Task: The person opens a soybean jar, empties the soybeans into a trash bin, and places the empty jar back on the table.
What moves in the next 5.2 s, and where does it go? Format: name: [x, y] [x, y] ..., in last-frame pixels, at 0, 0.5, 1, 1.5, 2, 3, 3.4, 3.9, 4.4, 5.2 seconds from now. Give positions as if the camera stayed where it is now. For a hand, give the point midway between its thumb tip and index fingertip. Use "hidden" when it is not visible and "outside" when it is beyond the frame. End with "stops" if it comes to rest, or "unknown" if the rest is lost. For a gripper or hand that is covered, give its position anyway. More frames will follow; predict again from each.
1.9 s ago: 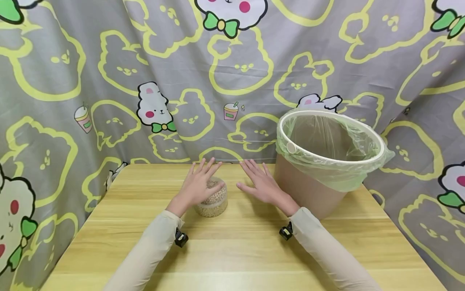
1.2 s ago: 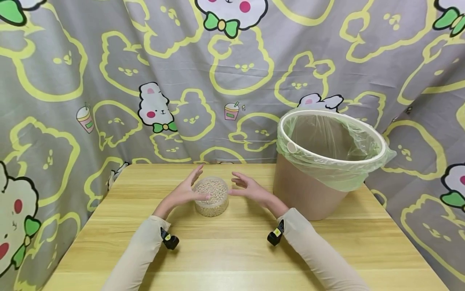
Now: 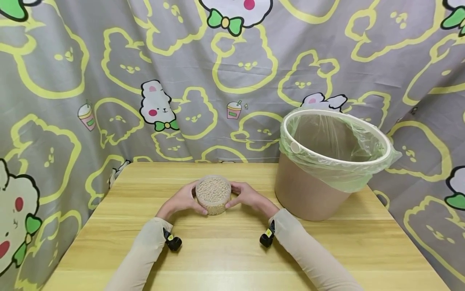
clear round plastic jar: [214, 196] [219, 175] [226, 154] [224, 153] [228, 156] [224, 166] [225, 165] [224, 175] [217, 171] [198, 158]
translucent round plastic lid: [214, 189] [219, 167] [226, 147] [225, 149] [232, 153] [227, 160] [229, 160] [229, 168] [235, 160] [238, 176]
left hand: [209, 196] [215, 176] [225, 154] [223, 155] [228, 157] [225, 165] [226, 165] [224, 173] [218, 169] [196, 155]
right hand: [224, 196] [233, 172] [241, 150] [237, 151] [234, 152] [231, 161] [230, 159] [229, 169] [235, 161] [240, 176]

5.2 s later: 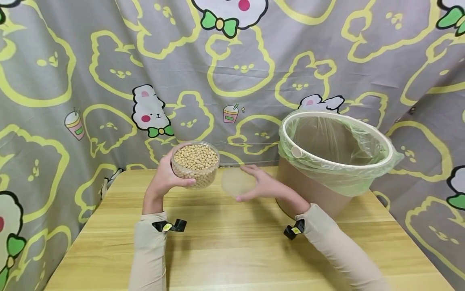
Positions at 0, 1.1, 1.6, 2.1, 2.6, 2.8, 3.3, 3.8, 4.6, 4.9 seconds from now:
clear round plastic jar: [195, 165] [202, 157] [202, 157] [201, 157] [204, 156] [209, 156] [222, 149] [236, 129] [251, 111] [255, 112]
translucent round plastic lid: [238, 183] [237, 208] [237, 209] [242, 211] stops
beige trash bin with green liner: [328, 165] [328, 165] [328, 165] [328, 165] [328, 165] [332, 168] [330, 169] [314, 165] [309, 161] [308, 162]
left hand: [193, 162] [200, 155] [200, 154] [198, 154] [202, 154] [207, 154] [221, 147] [236, 127] [251, 108] [254, 109]
right hand: [239, 182] [238, 207] [238, 210] [240, 187] [280, 140] [295, 140] [301, 153] stops

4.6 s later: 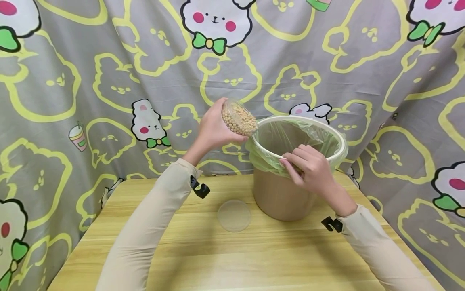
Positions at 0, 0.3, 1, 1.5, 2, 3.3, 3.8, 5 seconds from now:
clear round plastic jar: [238, 120] [242, 120] [245, 118] [246, 117] [246, 117] [248, 117] [250, 117] [256, 118]
left hand: [238, 117] [241, 117] [244, 115] [246, 115] [246, 114] [251, 115] [253, 116] [258, 117]

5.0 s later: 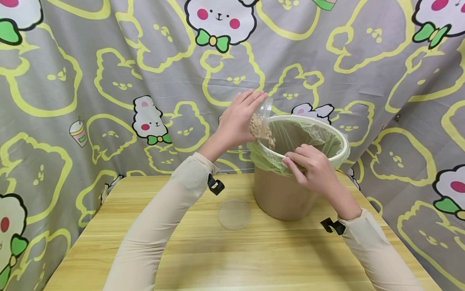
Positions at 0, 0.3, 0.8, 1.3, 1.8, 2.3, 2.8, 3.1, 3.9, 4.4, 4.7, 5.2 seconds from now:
clear round plastic jar: [259, 117] [264, 119] [269, 121] [269, 121] [267, 119] [269, 120] [271, 121] [272, 121] [275, 122] [271, 114] [275, 118] [277, 119]
left hand: [262, 116] [266, 116] [271, 119] [267, 115] [267, 113] [266, 113] [269, 109] [270, 110] [274, 115] [271, 108] [273, 111] [276, 109]

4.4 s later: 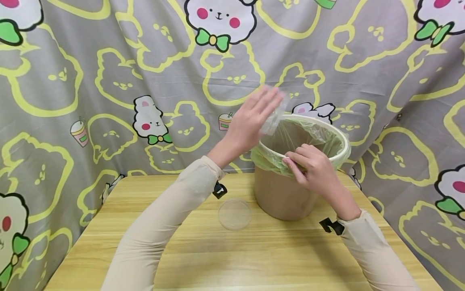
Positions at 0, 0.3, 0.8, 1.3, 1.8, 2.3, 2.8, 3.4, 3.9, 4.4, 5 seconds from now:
clear round plastic jar: [270, 113] [274, 117] [277, 118] [277, 118] [265, 115] [230, 129] [207, 157] [199, 184] [198, 192] [195, 195] [195, 195]
left hand: [271, 107] [272, 111] [276, 108] [276, 109] [259, 111] [225, 130] [202, 157] [193, 182] [191, 189] [188, 194] [188, 197]

